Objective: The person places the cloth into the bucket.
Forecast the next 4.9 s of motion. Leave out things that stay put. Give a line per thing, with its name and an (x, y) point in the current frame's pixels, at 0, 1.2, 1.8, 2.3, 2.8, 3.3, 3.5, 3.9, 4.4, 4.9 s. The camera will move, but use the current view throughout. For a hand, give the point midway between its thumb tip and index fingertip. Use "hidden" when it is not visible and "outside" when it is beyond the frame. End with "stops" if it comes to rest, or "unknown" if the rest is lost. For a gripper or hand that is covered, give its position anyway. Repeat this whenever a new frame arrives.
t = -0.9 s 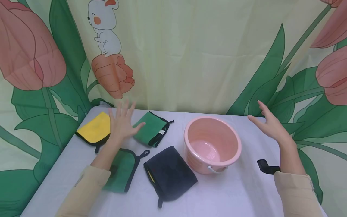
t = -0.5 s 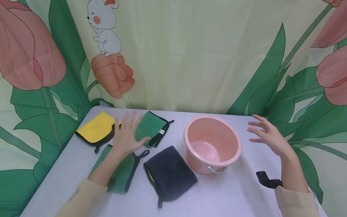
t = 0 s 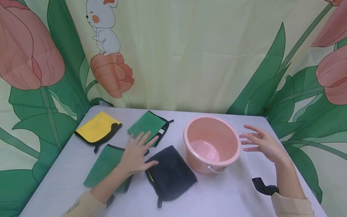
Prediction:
dark gray cloth: (170, 173) (171, 173) (172, 171) (172, 170) (170, 167) (164, 153) (161, 149) (159, 137) (178, 127) (196, 127)
left hand: (159, 149) (168, 179) (169, 177) (170, 176) (168, 173) (159, 160) (157, 156) (155, 143) (174, 133) (193, 131)
right hand: (247, 130) (240, 136) stops

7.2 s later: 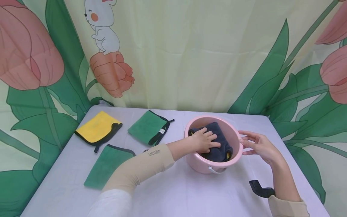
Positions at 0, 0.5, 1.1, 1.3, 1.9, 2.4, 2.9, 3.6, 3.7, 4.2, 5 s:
dark gray cloth: (215, 141) (214, 142) (207, 143) stops
green cloth with black trim: (111, 165) (111, 165) (111, 165) (111, 165) (111, 165) (111, 165) (111, 165) (112, 166) (113, 164) (113, 161) (113, 159)
left hand: (218, 150) (215, 152) (217, 142) (210, 136) (160, 144) (128, 160) (119, 172) (117, 175) (117, 174) (119, 169) (119, 167)

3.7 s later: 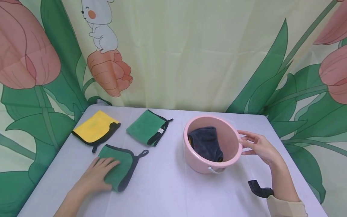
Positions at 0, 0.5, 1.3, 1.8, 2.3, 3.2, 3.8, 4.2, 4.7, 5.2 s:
green cloth with black trim: (115, 167) (115, 163) (115, 161) (115, 155) (121, 143) (153, 118) (169, 107) (177, 100) (187, 98) (203, 109)
left hand: (116, 174) (118, 169) (117, 167) (118, 158) (124, 145) (155, 123) (172, 110) (177, 100) (187, 99) (207, 113)

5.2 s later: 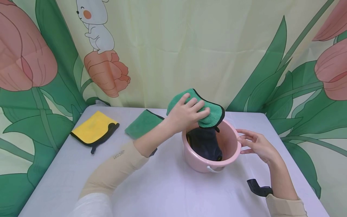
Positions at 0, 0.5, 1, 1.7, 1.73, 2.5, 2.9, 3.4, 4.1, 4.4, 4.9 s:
green cloth with black trim: (199, 108) (209, 122) (213, 132) (210, 140) (210, 140) (205, 141) stops
left hand: (204, 112) (215, 124) (219, 140) (217, 151) (217, 152) (214, 144) (193, 118) (161, 121) (146, 132) (147, 134) (149, 133)

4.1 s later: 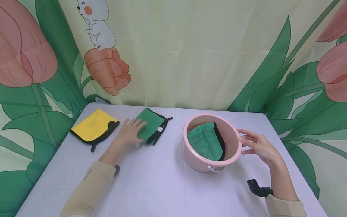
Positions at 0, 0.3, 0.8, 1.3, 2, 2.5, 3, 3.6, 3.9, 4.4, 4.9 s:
green cloth with black trim: (149, 125) (149, 125) (149, 124) (148, 123) (149, 121) (150, 114) (158, 104) (182, 101) (194, 106) (207, 121) (211, 127)
left hand: (146, 131) (147, 133) (150, 132) (151, 129) (153, 128) (156, 118) (163, 107) (185, 103) (199, 110) (212, 125) (215, 139)

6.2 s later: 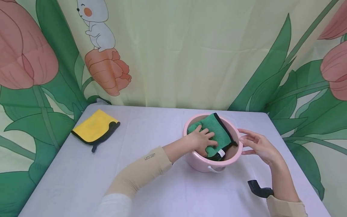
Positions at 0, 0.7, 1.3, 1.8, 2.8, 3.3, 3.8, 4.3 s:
left hand: (215, 152) (220, 145) (184, 119) (140, 117) (103, 130) (102, 133) (102, 132) (101, 130)

